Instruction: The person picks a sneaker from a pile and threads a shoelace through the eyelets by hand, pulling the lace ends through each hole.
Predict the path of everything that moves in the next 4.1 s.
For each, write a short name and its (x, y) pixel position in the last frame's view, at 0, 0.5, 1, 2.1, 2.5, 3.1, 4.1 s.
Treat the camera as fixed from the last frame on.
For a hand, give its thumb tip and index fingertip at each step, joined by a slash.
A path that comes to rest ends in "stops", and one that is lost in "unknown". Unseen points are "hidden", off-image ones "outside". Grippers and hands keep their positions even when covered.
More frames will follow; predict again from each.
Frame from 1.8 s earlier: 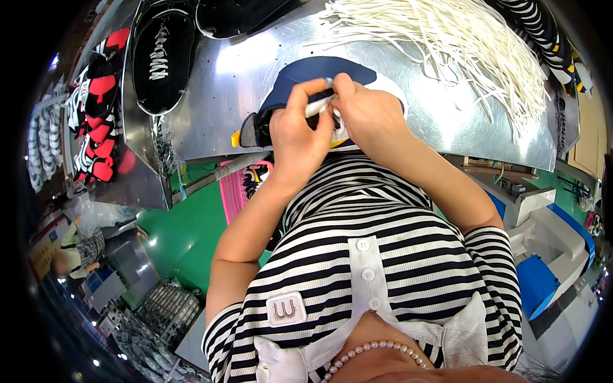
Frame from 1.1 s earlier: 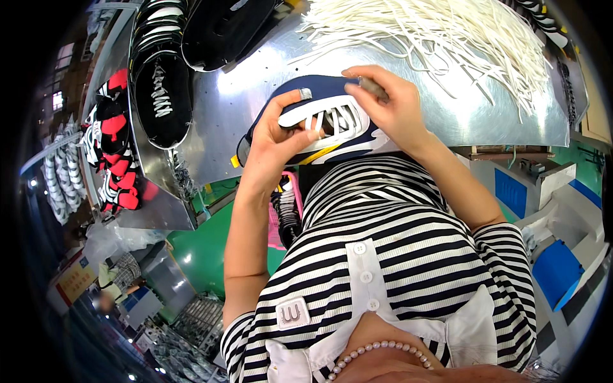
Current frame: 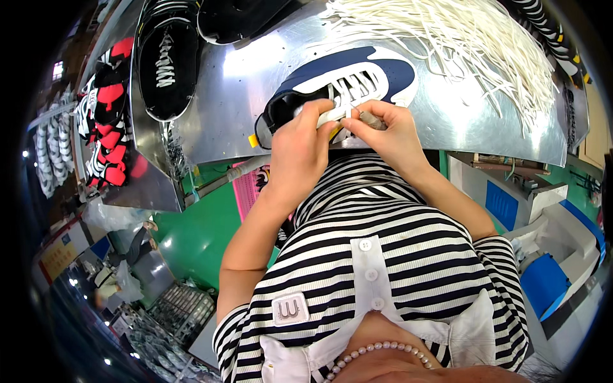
navy, white and yellow sneaker upper: (337, 96) (334, 98) (337, 95) (343, 113) (341, 110) (312, 125) (362, 126)
white shoelace: (351, 93) (350, 91) (350, 92) (363, 108) (363, 103) (328, 126) (376, 158)
metal lacing awl: (370, 119) (372, 109) hidden (397, 87) (411, 83) (361, 119) (445, 143)
left hand: (334, 123)/(329, 106) (347, 115)/(333, 104) (351, 127)/(347, 111) (344, 102)/(327, 96) (300, 146)/(287, 132) (260, 103)/(289, 92) (329, 130)/(347, 114)
right hand: (348, 123)/(350, 121) (358, 116)/(364, 105) (355, 118)/(363, 116) (388, 96)/(391, 92) (395, 85)/(398, 82) (353, 130)/(342, 121) (410, 165)/(409, 158)

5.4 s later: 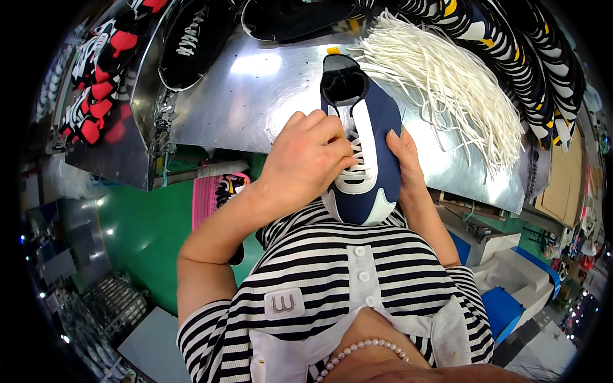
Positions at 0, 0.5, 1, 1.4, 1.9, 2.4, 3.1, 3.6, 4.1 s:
navy, white and yellow sneaker upper: (360, 146) (355, 146) (355, 140) (346, 138) (338, 144) (347, 137) (195, 31) (207, 20) (207, 20)
navy, white and yellow sneaker upper: (299, 17) (299, 17) (299, 17) (299, 17) (299, 17) (299, 17) (299, 17) (261, 20) (308, 103)
white shoelace: (355, 159) (348, 167) (362, 158) (354, 152) (358, 160) (370, 150) (195, 28) (199, 26) (205, 22)
white shoelace: hidden hidden hidden hidden hidden hidden hidden (383, 73) (500, 247)
metal lacing awl: hidden hidden hidden hidden (386, 143) (399, 137) hidden hidden hidden
left hand: (350, 164)/(347, 154) (331, 181)/(322, 175) (323, 148)/(324, 126) (314, 144)/(326, 125) (315, 151)/(328, 130) (324, 139)/(330, 116) (235, 31)/(229, 20) (231, 34)/(223, 20) (293, 99)/(291, 81)
right hand: (389, 131)/(374, 116) (388, 137)/(369, 119) (401, 133)/(374, 117) (394, 122)/(389, 117) (372, 147)/(369, 142) (384, 142)/(373, 127) (417, 90)/(415, 79) (401, 79)/(399, 70) (544, 230)/(528, 232)

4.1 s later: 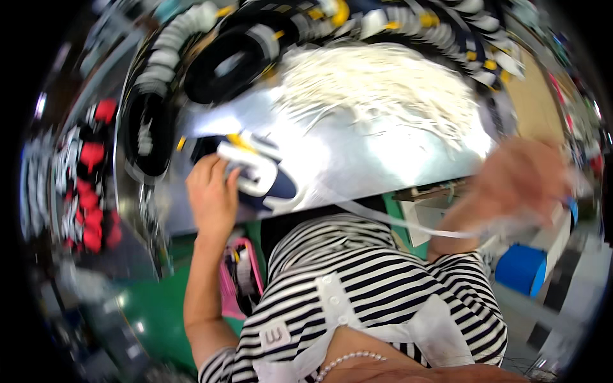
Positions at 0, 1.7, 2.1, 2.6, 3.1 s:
navy, white and yellow sneaker upper: (249, 172) (264, 178) (260, 178) (240, 156) (261, 160)
white shoelace: (421, 228) (291, 177) (290, 183) (263, 177) (281, 185)
left hand: (236, 175)/(228, 162) (280, 176)/(285, 167) (277, 179)/(280, 169) (245, 158)/(251, 152) (253, 184)/(254, 171)
right hand: (471, 183)/(452, 196) (298, 178)/(299, 175) (297, 177)/(297, 175) (293, 166)/(294, 151) (293, 137)/(302, 121)

